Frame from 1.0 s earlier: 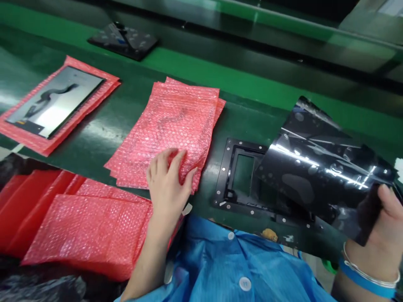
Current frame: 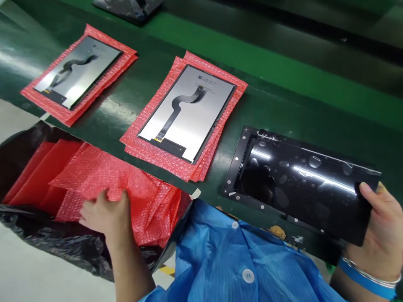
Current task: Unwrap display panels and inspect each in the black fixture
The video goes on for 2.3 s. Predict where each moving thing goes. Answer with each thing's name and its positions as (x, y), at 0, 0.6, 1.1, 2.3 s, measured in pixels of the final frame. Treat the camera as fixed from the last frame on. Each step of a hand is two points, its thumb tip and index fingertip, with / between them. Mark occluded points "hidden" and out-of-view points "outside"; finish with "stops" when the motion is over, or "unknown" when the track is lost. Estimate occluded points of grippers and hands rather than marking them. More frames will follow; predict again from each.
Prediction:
display panel with ribbon cable: (310, 186) (303, 184) (304, 186) (296, 180)
pink bubble wrap sleeve: (101, 178) (108, 186) stops
left hand: (125, 186)/(114, 194) (242, 174)/(242, 148) (243, 174)/(244, 149) (243, 177)/(252, 161)
right hand: (353, 184)/(355, 181) (343, 183)/(346, 179) (342, 183)/(346, 181) (336, 172)/(348, 191)

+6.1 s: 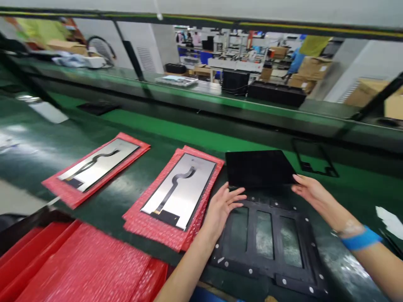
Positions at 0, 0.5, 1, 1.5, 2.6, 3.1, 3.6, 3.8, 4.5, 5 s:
display panel with ribbon cable: (179, 190) (179, 190) (179, 190) (188, 188) (234, 212) (320, 176) (303, 217) (299, 226) (287, 241) (285, 241)
pink bubble wrap sleeve: hidden hidden hidden hidden (199, 191) (210, 199) (79, 268) (102, 291) (117, 282) (117, 282)
thin black plastic frame: (315, 158) (308, 153) (296, 157) (272, 235) (241, 236) (241, 236) (241, 236) (241, 236) hidden hidden
left hand: (232, 190)/(233, 187) (236, 195)/(244, 195) (228, 202)/(229, 194) (173, 188)/(170, 184) (222, 222)/(212, 201) (199, 199)/(194, 187) (67, 285)/(50, 267) (110, 298)/(79, 290) (231, 236)/(233, 215) (235, 236)/(233, 210)

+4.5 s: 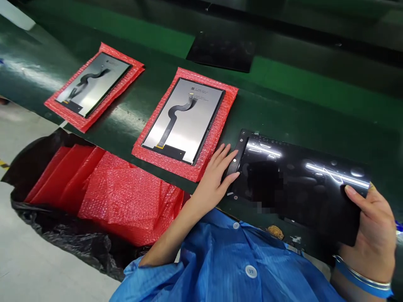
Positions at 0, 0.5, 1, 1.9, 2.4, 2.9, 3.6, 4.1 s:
display panel with ribbon cable: (303, 186) (300, 186) (292, 183) (276, 175) (277, 174) (299, 173) (295, 151) (296, 142)
left hand: (238, 175)/(243, 154) (242, 175)/(243, 150) (242, 175)/(250, 162) (312, 237)/(323, 216) (316, 213)/(320, 198) (308, 155)/(306, 143) (246, 116)/(238, 124) (246, 112)/(240, 119)
right hand: (340, 186)/(343, 176) (333, 185)/(341, 180) (329, 181)/(337, 176) (337, 157)/(350, 175) (322, 153)/(339, 172) (348, 148)/(343, 168) (375, 157)/(344, 168) (370, 151)/(340, 168)

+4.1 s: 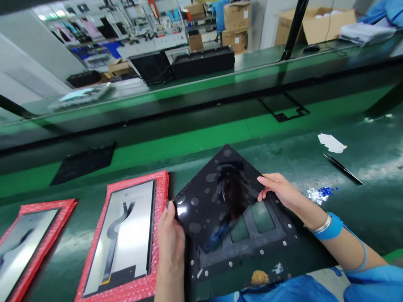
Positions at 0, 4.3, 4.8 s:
display panel with ribbon cable: (219, 197) (134, 174) (134, 174)
thin black plastic frame: (283, 106) (234, 224) (232, 222)
right hand: (256, 179)/(261, 190) (281, 240)/(266, 234) (282, 209)/(276, 199)

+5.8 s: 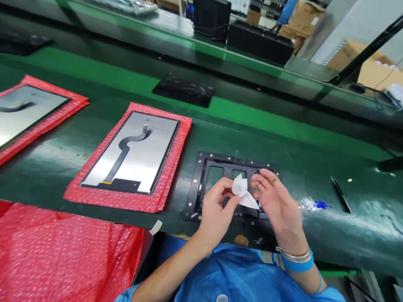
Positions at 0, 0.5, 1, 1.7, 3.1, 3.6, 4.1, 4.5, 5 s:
display panel with ribbon cable: (131, 151) (131, 151) (131, 151) (131, 151) (143, 154) (129, 144) (267, 170) (268, 185) (252, 193)
white wipe cloth: (244, 192) (251, 205) (243, 210) (250, 212) hidden (317, 176) stops
left hand: (244, 193)/(239, 193) (251, 211)/(254, 215) (225, 201)/(229, 222) (241, 212)/(254, 207) (120, 151)/(115, 148) (102, 157)/(79, 145) (214, 184)/(220, 159) (192, 186)/(195, 165) (207, 199)/(204, 170)
right hand: (271, 184)/(261, 175) (277, 184)/(247, 172) (268, 189)/(240, 175) (266, 188)/(241, 176) unknown

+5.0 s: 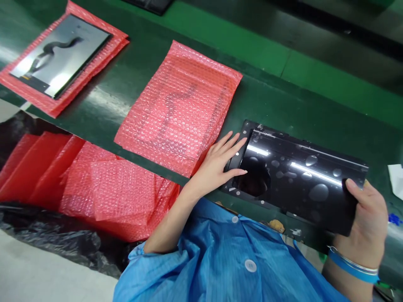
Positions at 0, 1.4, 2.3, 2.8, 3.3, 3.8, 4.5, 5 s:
display panel with ribbon cable: (302, 179) (299, 174) (278, 168) (297, 168) (356, 173) (344, 134) (348, 117) (292, 37)
left hand: (249, 174)/(248, 139) (248, 179)/(255, 156) (314, 225)/(319, 206) (298, 159)/(301, 142) (291, 126)/(289, 114) (235, 102)/(226, 116) (293, 137)/(280, 139) (251, 105)/(249, 106)
right hand: (339, 183)/(344, 177) (343, 173)/(341, 174) (319, 154)/(340, 163) (340, 148)/(342, 164) (369, 149)/(342, 167) (390, 159)/(347, 169) (378, 147)/(347, 158) (324, 59)/(321, 73)

